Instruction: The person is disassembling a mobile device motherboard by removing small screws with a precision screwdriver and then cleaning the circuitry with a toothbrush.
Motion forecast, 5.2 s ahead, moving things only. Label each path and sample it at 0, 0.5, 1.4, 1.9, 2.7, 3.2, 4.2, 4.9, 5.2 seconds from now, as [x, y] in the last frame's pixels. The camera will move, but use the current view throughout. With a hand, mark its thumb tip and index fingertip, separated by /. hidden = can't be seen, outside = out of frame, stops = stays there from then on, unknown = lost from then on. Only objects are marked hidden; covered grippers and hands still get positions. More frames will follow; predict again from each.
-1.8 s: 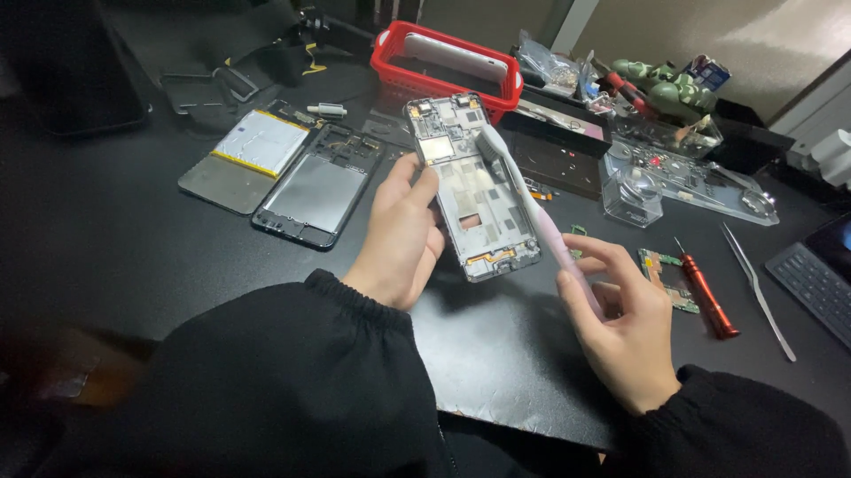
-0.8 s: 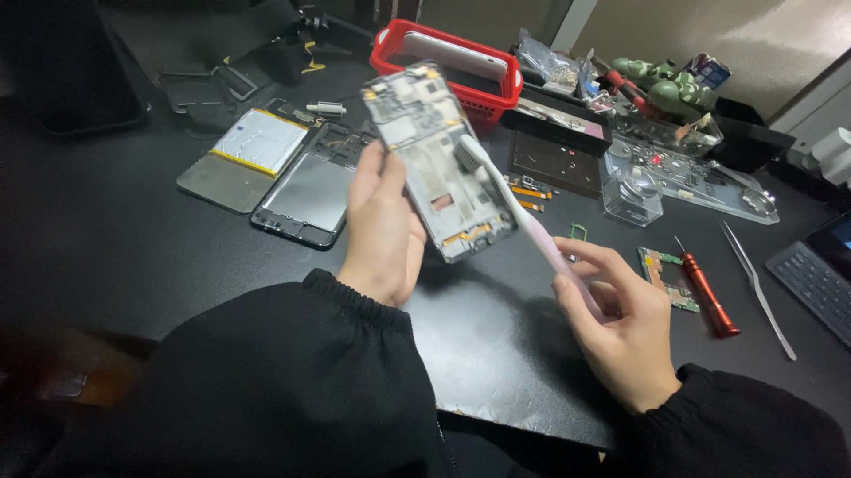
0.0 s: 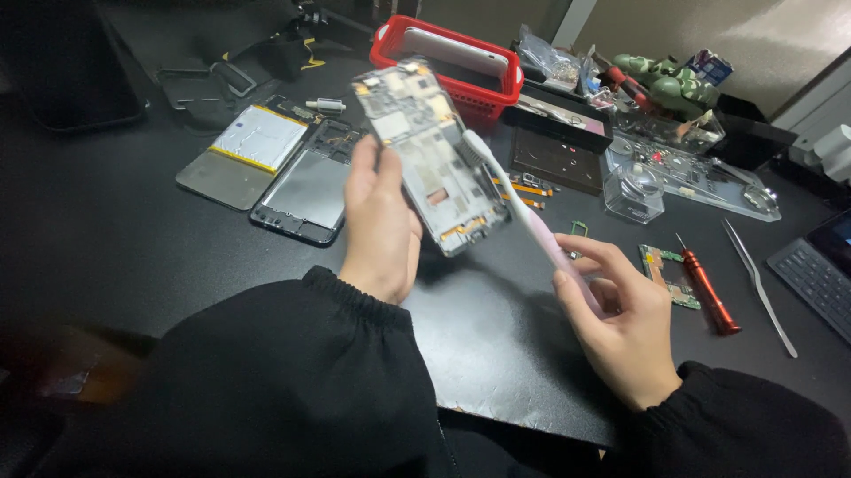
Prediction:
silver phone midframe: [429, 157] [375, 136] [381, 142] [397, 151] [412, 157] [462, 178] [494, 215] [475, 208] [471, 211]
pink and white toothbrush: [539, 227] [531, 233] [516, 253] [510, 260] [513, 258] [525, 239] [553, 218] [550, 217] [544, 220]
left hand: [394, 146]/[403, 130] [337, 147]/[331, 117] [342, 150]/[320, 138] [359, 151]/[336, 140] [370, 143]/[383, 125] [389, 135]/[443, 131] [469, 170]/[485, 168] [444, 149]/[508, 169] [455, 156]/[515, 174]
right hand: [560, 278]/[556, 246] [558, 281]/[554, 249] [548, 298]/[542, 268] [546, 306]/[537, 275] [552, 300]/[546, 272] [557, 289]/[554, 257] [574, 269]/[575, 237] [565, 275]/[568, 237] [562, 279]/[567, 241]

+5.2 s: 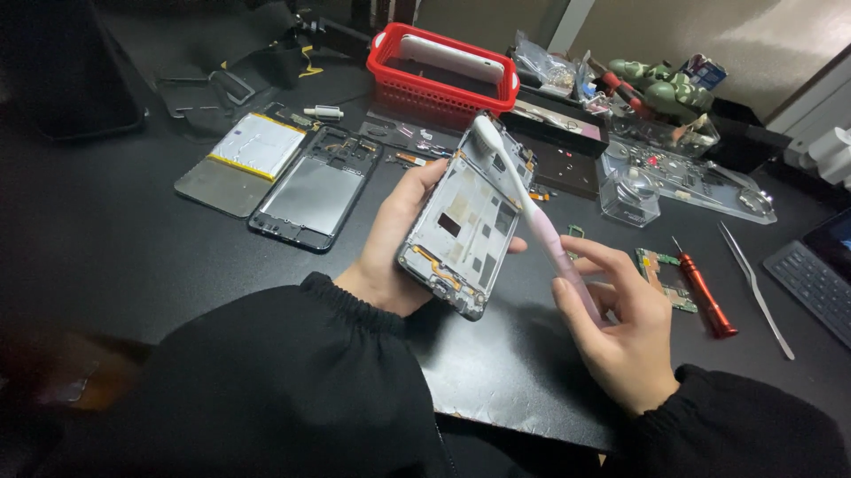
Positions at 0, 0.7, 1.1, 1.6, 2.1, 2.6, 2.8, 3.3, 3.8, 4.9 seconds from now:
silver phone midframe: [469, 216] [466, 218] [463, 218] [463, 218] [467, 216] [469, 216] [457, 203] [466, 213] [440, 190] [452, 190]
pink and white toothbrush: [543, 224] [553, 224] [555, 223] [554, 224] [572, 218] [570, 216] [573, 215] [575, 211] [574, 211] [554, 217]
left hand: [453, 162]/[513, 180] [446, 156]/[509, 174] [446, 153]/[509, 175] [447, 154]/[509, 176] [446, 154]/[516, 164] [449, 158]/[513, 169] [432, 147]/[497, 155] [448, 157]/[508, 162] [405, 137]/[479, 138] [419, 135]/[487, 140]
right hand: [560, 284]/[565, 245] [570, 280]/[573, 245] [571, 280]/[579, 244] [570, 280]/[579, 245] [580, 267]/[590, 233] [578, 267]/[589, 233] [580, 268]/[591, 234] [580, 266]/[592, 231] [584, 265]/[593, 232] [568, 281]/[576, 242]

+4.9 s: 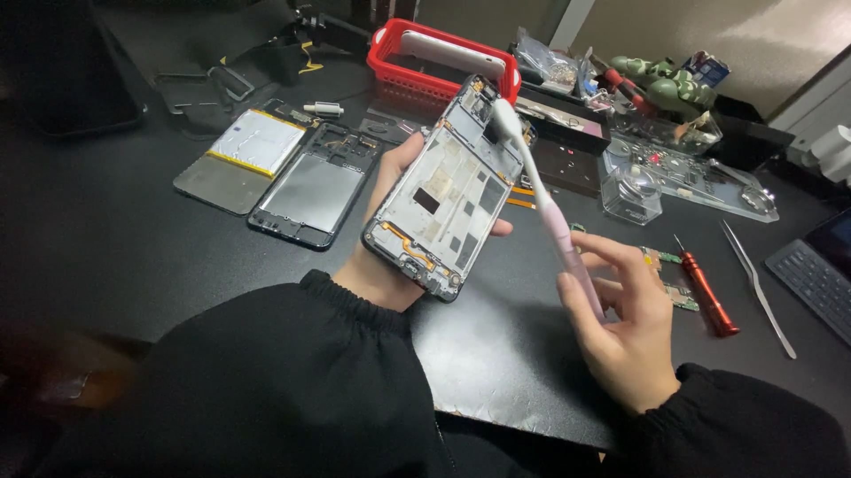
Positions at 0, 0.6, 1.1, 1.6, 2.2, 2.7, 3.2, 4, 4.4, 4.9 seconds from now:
silver phone midframe: [451, 189] [447, 189] [448, 190] [436, 183] [415, 175] [437, 185] [429, 189] [421, 187] [435, 194] [421, 188]
pink and white toothbrush: [553, 216] [549, 219] [522, 236] [490, 283] [500, 283] stops
left hand: [418, 134]/[486, 138] [415, 133]/[486, 144] [418, 135]/[480, 145] [397, 131]/[464, 135] [373, 132]/[444, 126] [405, 138]/[466, 139] [396, 138]/[464, 142] [387, 138]/[455, 138] [408, 142]/[471, 148] [388, 139]/[455, 144]
right hand: [567, 280]/[575, 241] [568, 280]/[573, 242] [549, 299]/[550, 261] [528, 335]/[523, 296] [541, 332]/[535, 296] stops

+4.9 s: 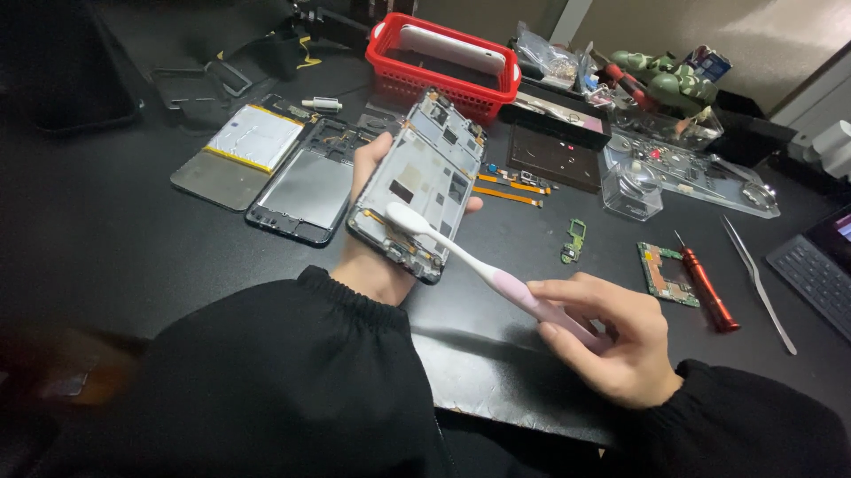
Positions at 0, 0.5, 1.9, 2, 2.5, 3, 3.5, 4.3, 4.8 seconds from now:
silver phone midframe: [419, 185] [394, 180] [429, 184] [430, 183] [435, 188] [450, 197] [445, 197] [435, 195] [425, 190]
pink and white toothbrush: [500, 279] [496, 285] [507, 283] [507, 282] [510, 274] [539, 231] [544, 227] [561, 215] [558, 214]
left hand: [386, 135]/[453, 140] [355, 141]/[429, 138] [400, 143]/[449, 139] [400, 145]/[442, 142] [411, 141]/[467, 144] [423, 146]/[486, 162] [408, 132]/[490, 154] [402, 133]/[475, 144] [390, 134]/[463, 138]
right hand: [543, 329]/[538, 293] [539, 329]/[532, 297] [546, 329]/[540, 294] [547, 329]/[540, 294] [550, 322]/[545, 286] [565, 287]/[564, 251] [570, 279]/[568, 246] [578, 263]/[580, 231] [575, 266]/[579, 233]

